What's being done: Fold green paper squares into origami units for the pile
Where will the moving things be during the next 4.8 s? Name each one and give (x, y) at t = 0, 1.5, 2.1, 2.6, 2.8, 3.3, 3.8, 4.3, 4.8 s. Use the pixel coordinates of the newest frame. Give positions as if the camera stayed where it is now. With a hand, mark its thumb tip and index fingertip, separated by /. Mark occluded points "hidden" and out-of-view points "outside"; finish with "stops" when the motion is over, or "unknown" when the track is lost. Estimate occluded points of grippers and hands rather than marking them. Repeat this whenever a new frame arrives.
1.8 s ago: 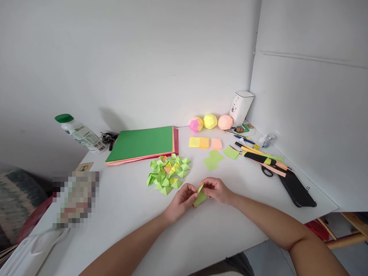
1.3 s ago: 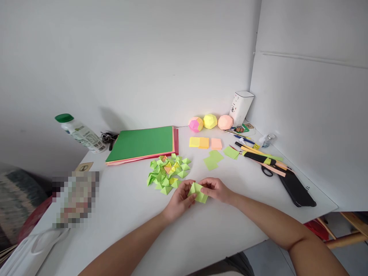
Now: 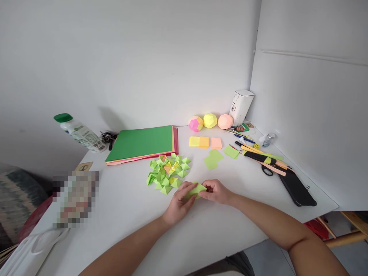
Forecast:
left hand: (195, 195)/(200, 184) (196, 194)/(199, 194) (197, 194)/(199, 195) (197, 194)/(200, 193) (197, 195)/(199, 195) (197, 193)/(198, 194) (197, 193)/(196, 197) (197, 193)/(197, 199) (196, 191)/(193, 196)
right hand: (200, 195)/(206, 195) (203, 189)/(204, 187) (203, 189)/(204, 189) (205, 187)/(201, 186) (208, 184)/(200, 185) (202, 191)/(200, 191) (201, 194)/(197, 193) stops

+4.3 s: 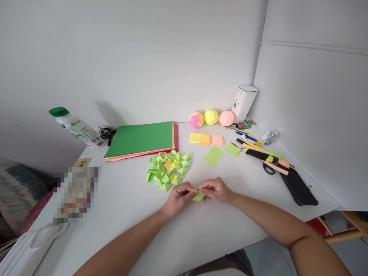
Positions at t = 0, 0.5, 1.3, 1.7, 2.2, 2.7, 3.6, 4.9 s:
left hand: (197, 190)/(197, 197) (196, 189)/(193, 194) (192, 187)/(189, 191) (197, 190)/(193, 194) (194, 188)/(190, 193) (195, 186)/(187, 192) (199, 193)/(195, 197) (196, 193)/(187, 196)
right hand: (201, 192)/(198, 192) (200, 191)/(198, 190) (203, 189)/(204, 192) (202, 191)/(202, 193) (205, 186)/(207, 187) (203, 185)/(205, 189) (202, 191)/(198, 191) (200, 194)/(197, 188)

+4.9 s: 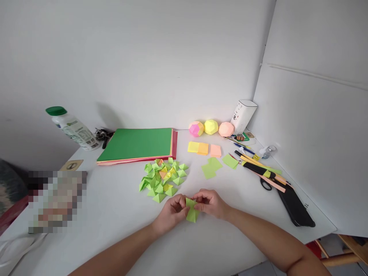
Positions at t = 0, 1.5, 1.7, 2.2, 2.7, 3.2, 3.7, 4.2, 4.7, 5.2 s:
left hand: (190, 208)/(181, 210) (193, 207)/(198, 204) (192, 208)/(196, 209) (192, 208)/(190, 219) (193, 208)/(191, 217) (192, 205)/(197, 208) (193, 203)/(192, 198) (192, 203)/(190, 197) (193, 203)/(189, 202) (191, 203)/(187, 201)
right hand: (195, 208)/(192, 201) (197, 203)/(197, 201) (198, 203)/(197, 202) (197, 205)/(196, 202) (197, 205)/(195, 204) (199, 199)/(195, 202) (197, 201)/(194, 198) stops

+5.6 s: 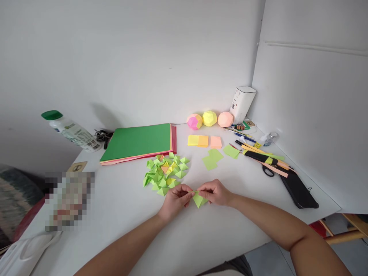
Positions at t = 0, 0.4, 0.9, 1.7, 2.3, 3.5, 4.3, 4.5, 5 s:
left hand: (194, 192)/(191, 194) (192, 191)/(189, 194) (196, 194)/(192, 195) (189, 189)/(187, 192) (195, 192)/(191, 197) (196, 197)/(193, 200) (189, 186)/(187, 190) (188, 184)/(185, 185) (191, 189)/(189, 183)
right hand: (201, 194)/(196, 194) (200, 193)/(196, 194) (199, 194)/(197, 194) (202, 192)/(204, 195) (199, 194)/(201, 195) (202, 197)/(203, 198) (201, 189)/(204, 191) (201, 187)/(202, 189) (201, 190)/(199, 185)

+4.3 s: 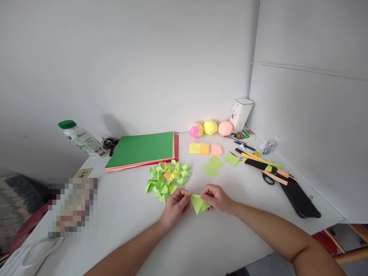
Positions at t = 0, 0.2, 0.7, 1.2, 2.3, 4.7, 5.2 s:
green paper square: (198, 204) (198, 201) (197, 202) (196, 204) (195, 201) (183, 186) (190, 204)
left hand: (190, 193)/(188, 198) (189, 191)/(186, 192) (192, 196)/(190, 190) (195, 201)/(195, 192) (196, 201)/(194, 191) (181, 213)/(182, 193) (191, 200)/(191, 187)
right hand: (202, 196)/(205, 198) (201, 194)/(203, 196) (202, 197)/(200, 193) (201, 197)/(198, 193) (201, 197)/(201, 201) (190, 186)/(193, 190) (195, 197)/(196, 197)

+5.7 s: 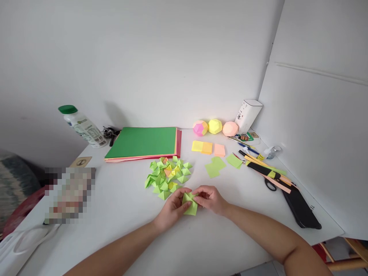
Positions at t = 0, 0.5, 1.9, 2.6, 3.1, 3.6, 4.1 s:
left hand: (192, 200)/(191, 192) (191, 200)/(192, 193) (191, 198)/(193, 195) (191, 199)/(194, 200) (192, 199)/(194, 200) (192, 200)/(191, 204) (192, 198)/(187, 208)
right hand: (195, 199)/(193, 197) (195, 199)/(191, 196) (194, 200)/(190, 196) (193, 198)/(191, 198) (193, 198)/(192, 200) (194, 200)/(196, 203) (194, 201)/(197, 203)

